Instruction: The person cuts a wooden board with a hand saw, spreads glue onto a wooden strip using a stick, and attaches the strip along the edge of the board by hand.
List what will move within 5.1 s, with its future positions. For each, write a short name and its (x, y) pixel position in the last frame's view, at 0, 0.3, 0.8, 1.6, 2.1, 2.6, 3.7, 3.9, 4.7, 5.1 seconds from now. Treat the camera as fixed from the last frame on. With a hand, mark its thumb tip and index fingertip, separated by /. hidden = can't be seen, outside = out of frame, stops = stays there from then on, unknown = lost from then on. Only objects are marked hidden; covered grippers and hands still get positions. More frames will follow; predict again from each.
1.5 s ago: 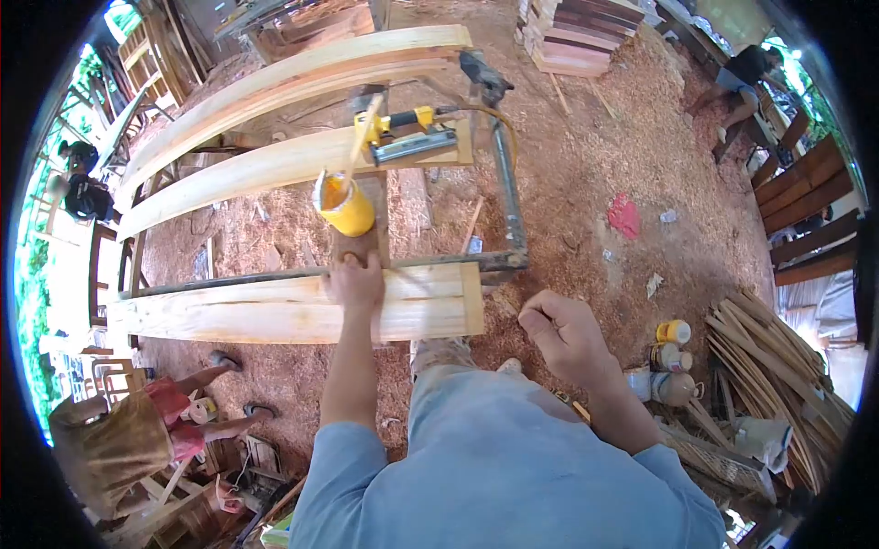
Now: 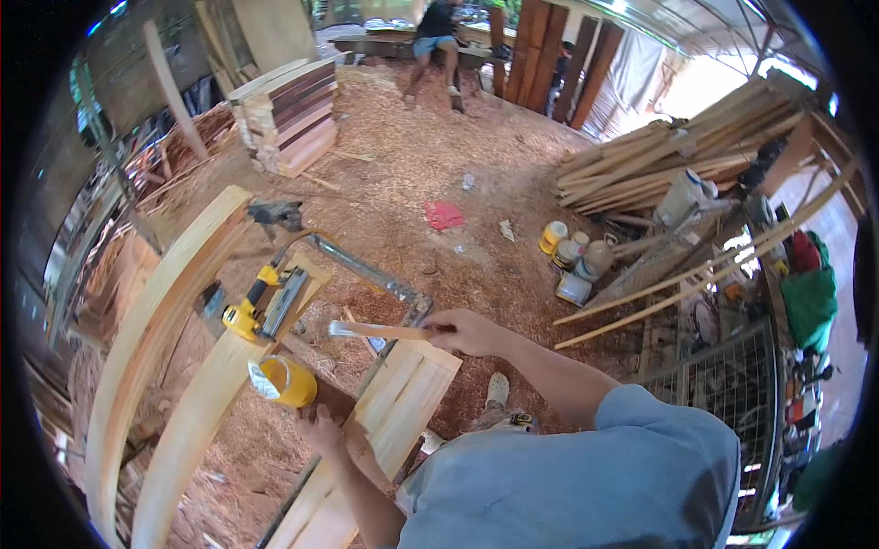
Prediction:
short wooden glue stick: (387, 331) (459, 356) (468, 357) (466, 356) (477, 344) (506, 338) (498, 356) (484, 364) (462, 364) (456, 362)
left hand: (318, 404)/(302, 403) (299, 411)/(290, 418) (317, 407)/(312, 416) (283, 405)/(293, 397) (289, 423)/(285, 427) (510, 405)/(499, 397) (324, 439)/(306, 446) (314, 444)/(308, 458) (324, 446)/(317, 458) (323, 448)/(315, 459)
right hand: (434, 342)/(424, 327) (492, 376)/(486, 366) (501, 370)/(488, 363) (500, 374)/(489, 370) (513, 365)/(500, 363) (535, 362)/(524, 358) (523, 370)/(508, 365) (518, 380)/(501, 376) (499, 380)/(481, 372) (491, 379)/(473, 370)

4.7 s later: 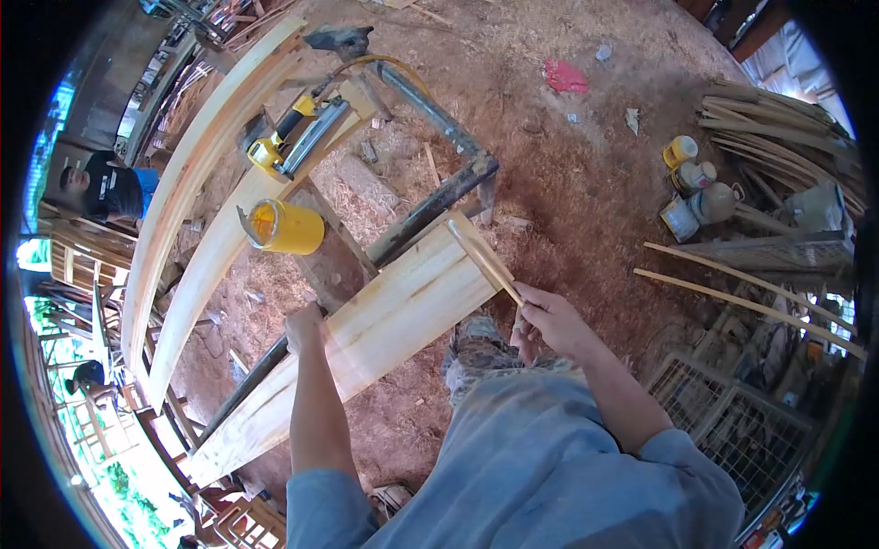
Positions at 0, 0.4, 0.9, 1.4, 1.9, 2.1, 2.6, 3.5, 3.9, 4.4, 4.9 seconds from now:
short wooden glue stick: (488, 265) (482, 259) (482, 260) (484, 267) (497, 273) (496, 276) (495, 282) (493, 262) (490, 266) (499, 279) (501, 290)
right hand: (527, 304)/(512, 281) (518, 298)/(505, 275) (516, 298)/(503, 275) (519, 305)/(510, 281) (528, 312)/(517, 287) (531, 315)/(519, 289) (528, 319)/(517, 293) (532, 302)/(524, 283) (526, 308)/(517, 287) (532, 319)/(520, 301) (533, 328)/(521, 312)

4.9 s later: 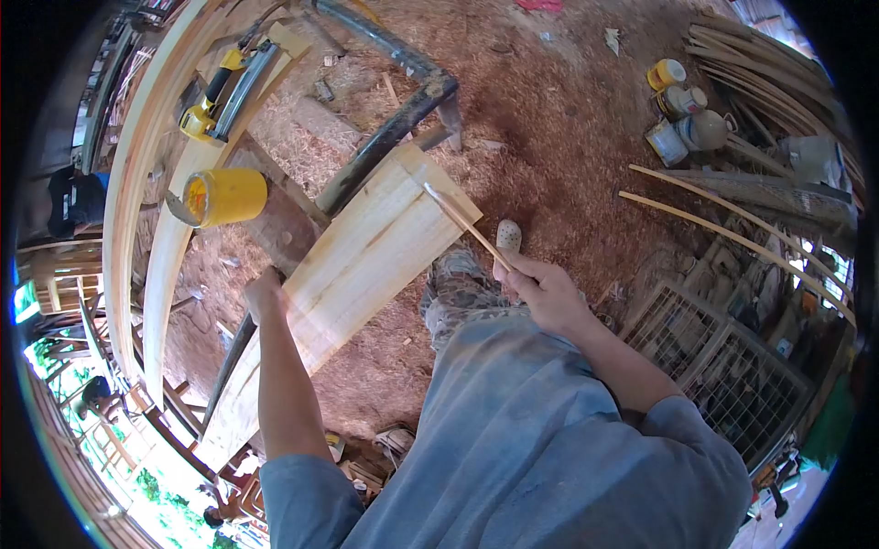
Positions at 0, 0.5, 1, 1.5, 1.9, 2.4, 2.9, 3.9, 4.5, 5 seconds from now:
short wooden glue stick: (471, 229) (483, 245) (491, 261) (504, 265) (499, 269) (538, 182) (533, 130) (484, 93) (395, 141) (387, 132)
left hand: (272, 267)/(268, 278) (272, 266)/(274, 275) (274, 265)/(278, 275) (272, 264)/(275, 272) (273, 261)/(275, 274) (274, 256)/(273, 258) (379, 219)/(382, 223) (378, 44)/(365, 58) (371, 62)/(352, 72) (357, 97)/(337, 111)
right hand: (512, 272)/(497, 253) (523, 288)/(512, 265) (533, 300)/(522, 275) (542, 312)/(532, 285) (541, 316)/(531, 288) (574, 238)/(562, 213) (564, 175)/(555, 156) (501, 90)/(512, 96) (416, 136)/(412, 137) (401, 128)/(402, 131)

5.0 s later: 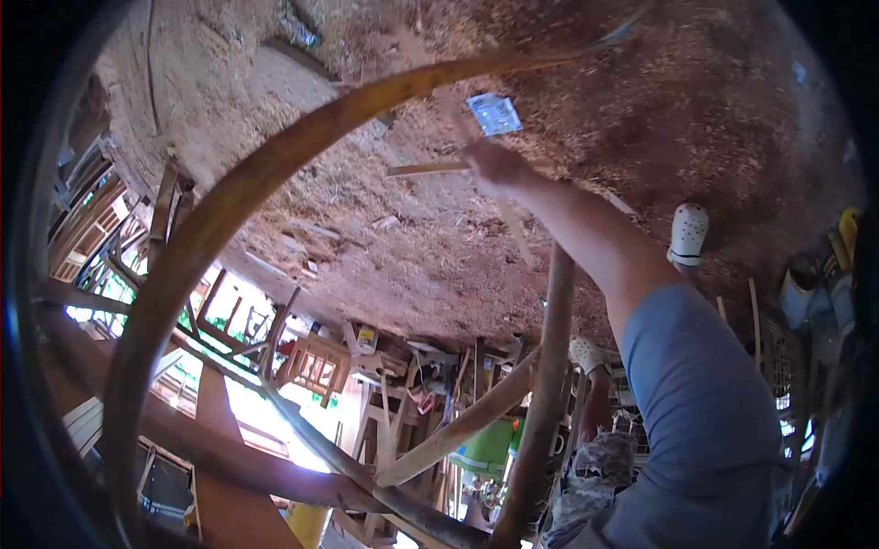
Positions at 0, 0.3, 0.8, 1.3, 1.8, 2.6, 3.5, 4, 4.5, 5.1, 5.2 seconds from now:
short wooden glue stick: (439, 167) (372, 170) (577, 340) (722, 485) outside outside outside outside outside outside outside
long thin wooden strip: (488, 172) (430, 155) outside outside outside outside (318, 548) outside outside outside outside
left hand: (385, 485)/(359, 478) (406, 533)/(373, 520) outside/(369, 537) outside outside outside outside outside (321, 491)/(330, 492) (315, 480)/(322, 477) (313, 480)/(320, 476)
right hand: (471, 165)/(471, 163) (450, 193)/(431, 171) (502, 241)/(525, 212) (692, 481)/(699, 473) outside outside outside outside outside outside outside

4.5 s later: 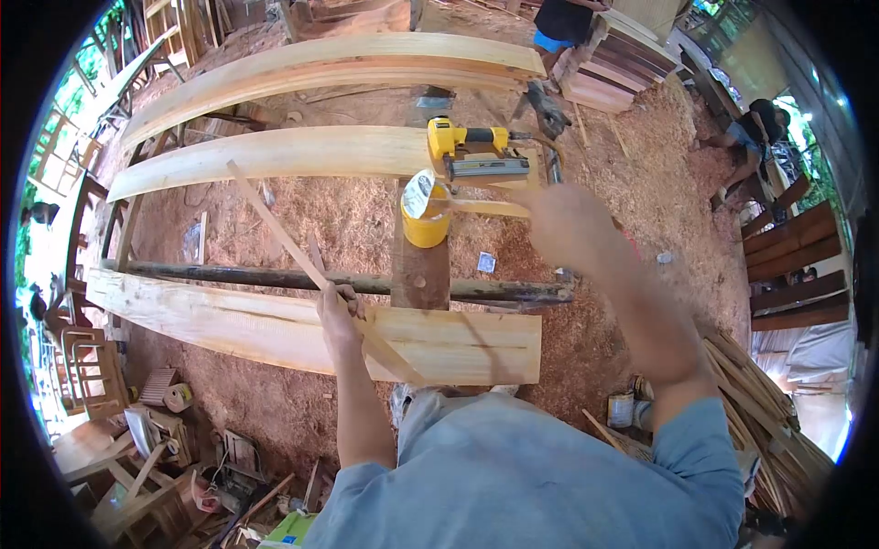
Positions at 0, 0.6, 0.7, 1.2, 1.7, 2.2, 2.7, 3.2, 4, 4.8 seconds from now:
short wooden glue stick: (483, 207) (500, 212) (509, 226) (472, 213) (478, 202) (503, 237) (577, 296) (618, 342) (623, 353) (628, 351)
long thin wooden strip: (316, 274) (315, 272) (323, 277) (335, 269) (329, 271) (332, 270) (280, 240) (503, 224) (533, 254) (583, 261)
left hand: (330, 278)/(341, 288) (327, 270)/(333, 278) (325, 266)/(333, 274) (345, 257)/(351, 268) (342, 262)/(349, 269) (346, 268)/(352, 273) (296, 236)/(323, 234) (488, 225)/(506, 234) (533, 248)/(534, 262) (586, 235)/(588, 247)
right hand: (535, 208)/(527, 200) (550, 228)/(539, 213) (556, 246)/(550, 230) (515, 225)/(514, 215) (515, 218)/(515, 202) (537, 272)/(538, 251) (576, 347)/(574, 332) (617, 367)/(615, 350) (628, 369)/(621, 357) (636, 371)/(629, 358)

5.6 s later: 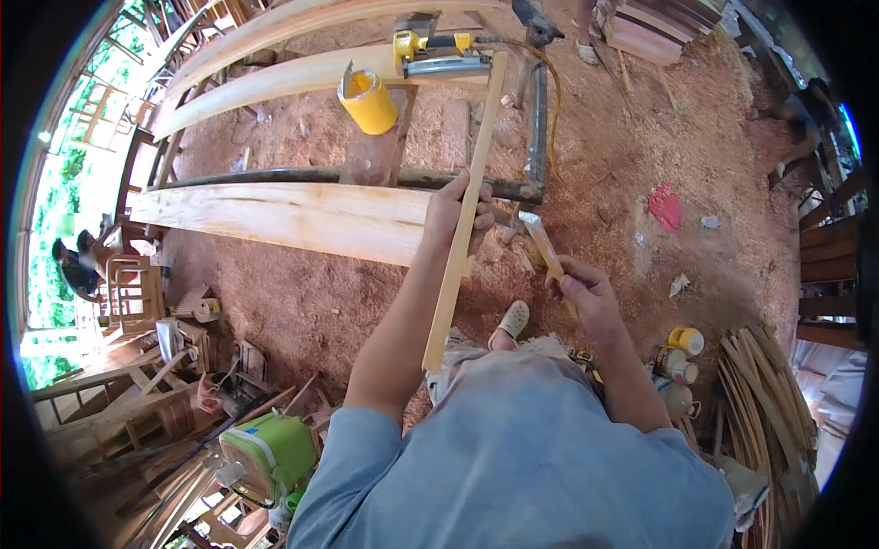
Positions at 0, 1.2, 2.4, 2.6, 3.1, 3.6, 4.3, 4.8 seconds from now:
short wooden glue stick: (547, 254) (508, 289) (515, 254) (513, 253) (513, 252) (514, 248) (512, 268) (510, 277)
right hand: (560, 276)/(545, 260) (548, 305)/(533, 289) (552, 273)/(539, 255) (545, 272)/(533, 253) (548, 271)/(535, 254) (548, 267)/(535, 253) (544, 284)/(529, 268) (546, 292)/(531, 276)

